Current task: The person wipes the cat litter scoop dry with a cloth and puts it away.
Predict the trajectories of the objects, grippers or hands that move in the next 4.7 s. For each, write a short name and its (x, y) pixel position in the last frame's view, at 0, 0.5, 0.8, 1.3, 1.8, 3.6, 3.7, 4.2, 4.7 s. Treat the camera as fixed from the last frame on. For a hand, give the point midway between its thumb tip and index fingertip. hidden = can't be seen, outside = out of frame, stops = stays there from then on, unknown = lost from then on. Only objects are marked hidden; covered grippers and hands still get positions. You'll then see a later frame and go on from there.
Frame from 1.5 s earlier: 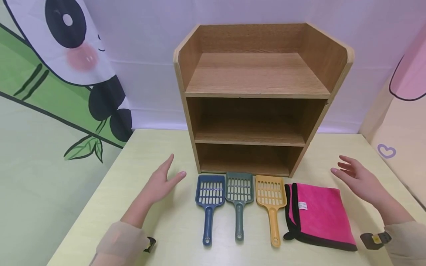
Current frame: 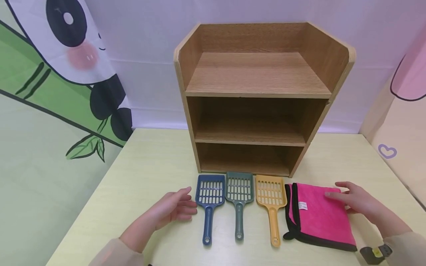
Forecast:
blue cat litter scoop: (210, 200) (210, 200) (210, 200) (209, 197) (202, 194) (248, 170) stops
pink cloth with black trim: (320, 215) (320, 214) (322, 211) (328, 202) (331, 195) hidden (278, 177) (273, 180) (274, 180)
left hand: (187, 192) (198, 203) (200, 204) (203, 203) (188, 204) (223, 175) (223, 175) (222, 175) (219, 173)
right hand: (324, 188) (321, 191) (321, 188) (332, 180) (333, 173) unknown

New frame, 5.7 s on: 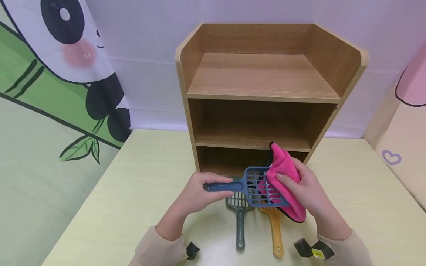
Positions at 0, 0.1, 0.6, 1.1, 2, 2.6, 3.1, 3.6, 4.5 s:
blue cat litter scoop: (253, 187) (253, 189) (258, 211) (256, 199) (262, 209) (260, 202) (264, 214) (258, 209) (257, 212)
pink cloth with black trim: (285, 181) (284, 183) (257, 190) (271, 182) (265, 187) (274, 183) (263, 191) (270, 187) (265, 189)
left hand: (226, 187) (226, 189) (233, 203) (229, 196) (237, 202) (235, 198) (240, 207) (233, 203) (233, 207)
right hand: (271, 167) (268, 171) (249, 190) (263, 183) (259, 188) (266, 186) (256, 193) (262, 188) (258, 192)

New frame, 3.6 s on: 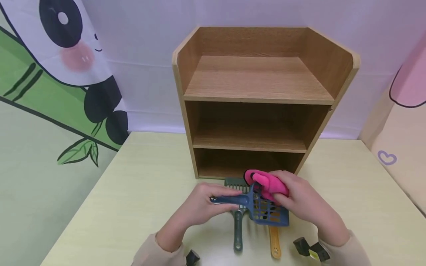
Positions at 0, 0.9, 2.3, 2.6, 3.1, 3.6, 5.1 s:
blue cat litter scoop: (258, 205) (257, 208) (256, 181) (253, 171) (258, 170) (265, 170) (262, 172)
pink cloth with black trim: (268, 184) (264, 185) (286, 178) (282, 183) (278, 183) (275, 182) (285, 173)
left hand: (233, 200) (233, 204) (229, 186) (227, 182) (236, 187) (244, 188) (240, 186)
right hand: (261, 185) (257, 189) (278, 162) (278, 161) (272, 163) (272, 164) (284, 158)

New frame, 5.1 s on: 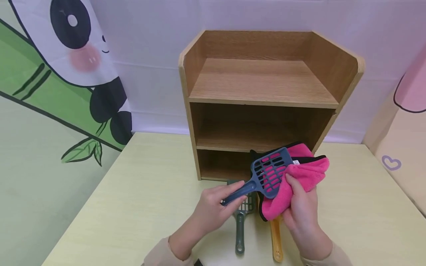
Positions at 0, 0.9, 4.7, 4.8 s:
blue cat litter scoop: (263, 179) (262, 177) (252, 182) (251, 181)
left hand: (239, 192) (237, 189) (226, 188) (226, 187)

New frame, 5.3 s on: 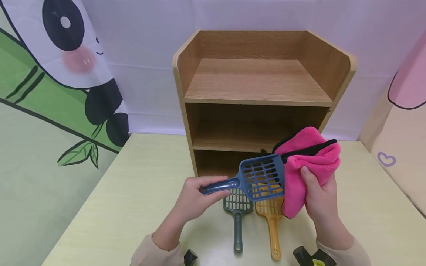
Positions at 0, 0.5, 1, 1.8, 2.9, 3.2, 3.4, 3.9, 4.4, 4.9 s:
pink cloth with black trim: (305, 166) (273, 176) (268, 174) (275, 176) (274, 176) (274, 175) (267, 177) (267, 178) (269, 175) (271, 174)
left hand: (222, 186) (226, 187) (235, 189) (235, 189) (234, 190) (232, 185) (232, 185) (236, 189) (233, 184) (236, 185)
right hand: (297, 159) (263, 176) (250, 183) (267, 176) (265, 177) (269, 172) (258, 179) (251, 182) (263, 171) (252, 179)

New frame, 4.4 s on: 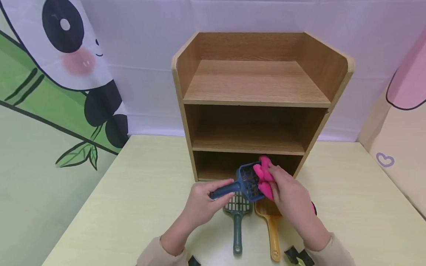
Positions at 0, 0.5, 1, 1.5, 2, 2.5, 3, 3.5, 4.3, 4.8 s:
blue cat litter scoop: (246, 184) (245, 188) (248, 186) (251, 186) (245, 191) (249, 190) (255, 190) (246, 182) (208, 99) (198, 85)
pink cloth with black trim: (266, 180) (268, 179) (272, 177) (279, 170) (263, 183) (281, 189) (287, 192) (301, 191) (309, 205) (304, 207)
left hand: (228, 188) (231, 189) (231, 192) (229, 190) (227, 194) (227, 196) (221, 193) (206, 189) (173, 120) (186, 101)
right hand: (260, 176) (248, 184) (253, 179) (270, 164) (243, 175) (260, 170) (273, 169) (292, 166) (299, 179) (294, 182)

